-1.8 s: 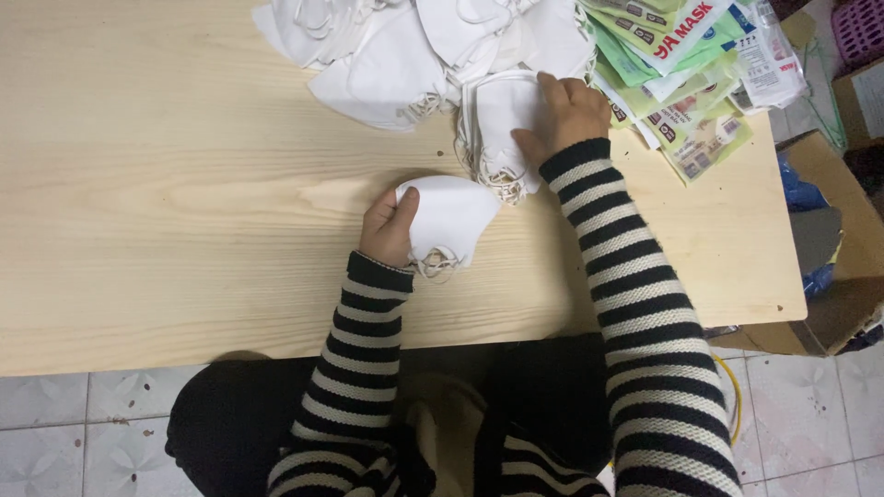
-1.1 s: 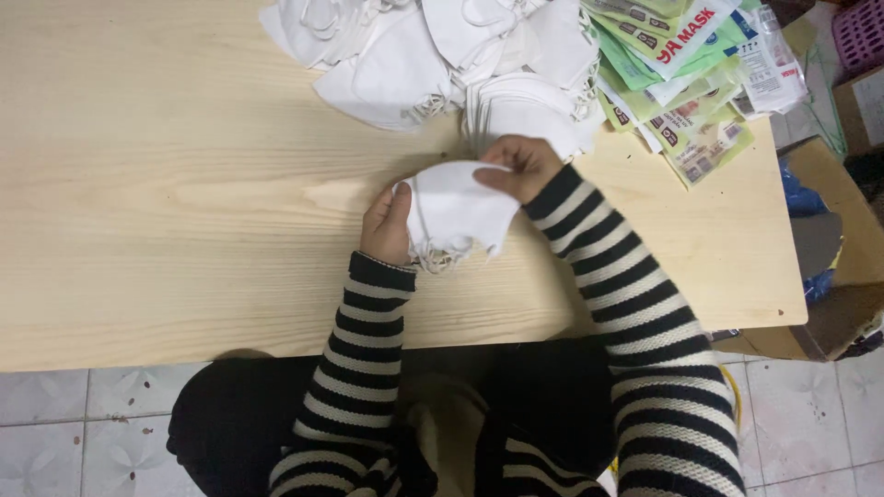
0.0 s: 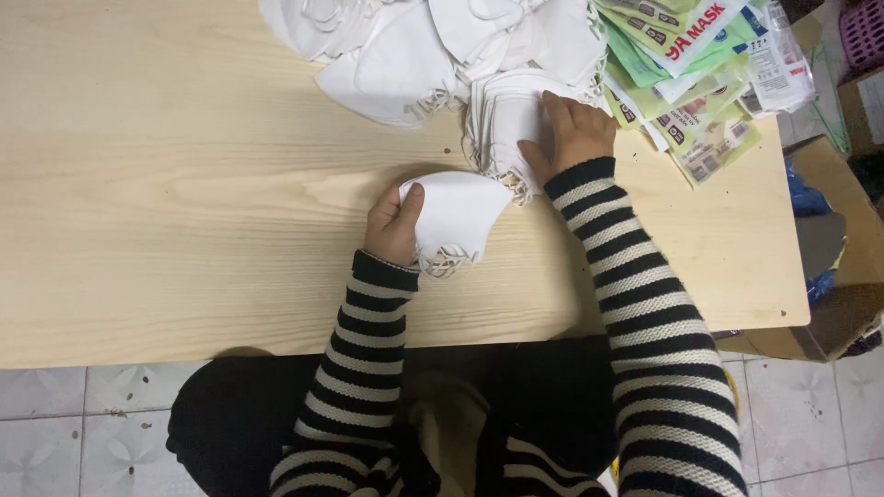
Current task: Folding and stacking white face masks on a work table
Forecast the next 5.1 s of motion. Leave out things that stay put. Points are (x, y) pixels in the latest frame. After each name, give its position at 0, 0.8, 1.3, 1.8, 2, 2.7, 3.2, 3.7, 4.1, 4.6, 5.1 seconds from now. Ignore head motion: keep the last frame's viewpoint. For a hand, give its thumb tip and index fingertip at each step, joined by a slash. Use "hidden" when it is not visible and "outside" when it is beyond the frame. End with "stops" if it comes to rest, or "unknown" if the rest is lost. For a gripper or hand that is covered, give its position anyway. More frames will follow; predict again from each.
folded white face mask: (525, 131) (528, 131) (463, 225) (453, 220) (456, 220) (456, 220) hidden hidden hidden hidden hidden
folded white face mask: hidden hidden (525, 129) (525, 129) (525, 129) (518, 147) (490, 196) (459, 221) stops
left hand: (418, 186)/(430, 183) (420, 182)/(429, 185) (415, 183)/(431, 186) (434, 187)/(440, 188) (435, 189)/(440, 184) (433, 187)/(436, 180) (421, 184)/(429, 181) (413, 180)/(431, 186) (428, 183)/(440, 187) stops
right hand: (524, 146)/(548, 95) (559, 107)/(559, 101) (470, 183)/(470, 174) (472, 171)/(472, 167) (510, 145)/(524, 117) (542, 131)/(548, 118) (503, 164)/(509, 136) (463, 195)/(463, 178) (460, 195)/(460, 178) (524, 142)/(539, 103) (545, 125)/(551, 117)

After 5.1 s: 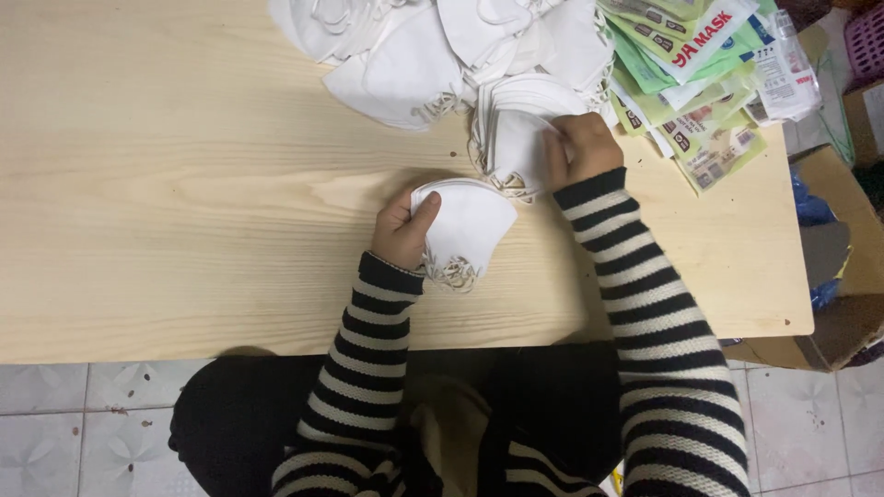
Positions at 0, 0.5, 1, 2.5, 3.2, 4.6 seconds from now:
folded white face mask: (525, 145) (497, 205) (469, 226) (465, 224) (465, 224) hidden
folded white face mask: hidden hidden (533, 134) (520, 139) (515, 150) (468, 225)
right hand: (549, 129)/(555, 121) (512, 173)/(517, 160) (479, 198)/(481, 191) (545, 140)/(559, 109) (521, 159)/(533, 120) (473, 199)/(476, 197)

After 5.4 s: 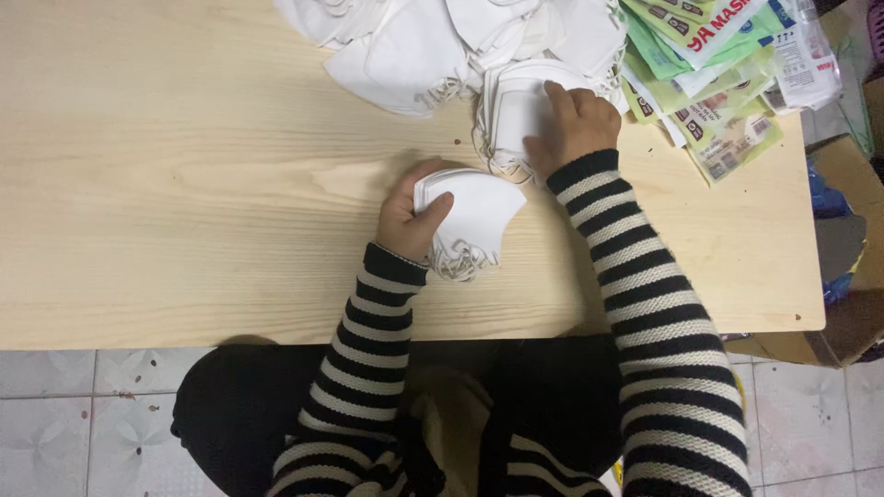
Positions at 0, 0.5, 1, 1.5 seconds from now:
folded white face mask: (528, 123) (536, 133) (483, 216) (476, 214)
left hand: (448, 196)/(438, 163) (443, 188)/(449, 166) (454, 190)/(454, 175) (443, 187)/(449, 179)
right hand: (532, 138)/(550, 87) (559, 116)/(567, 107) (481, 193)/(485, 180) (527, 131)/(551, 79)

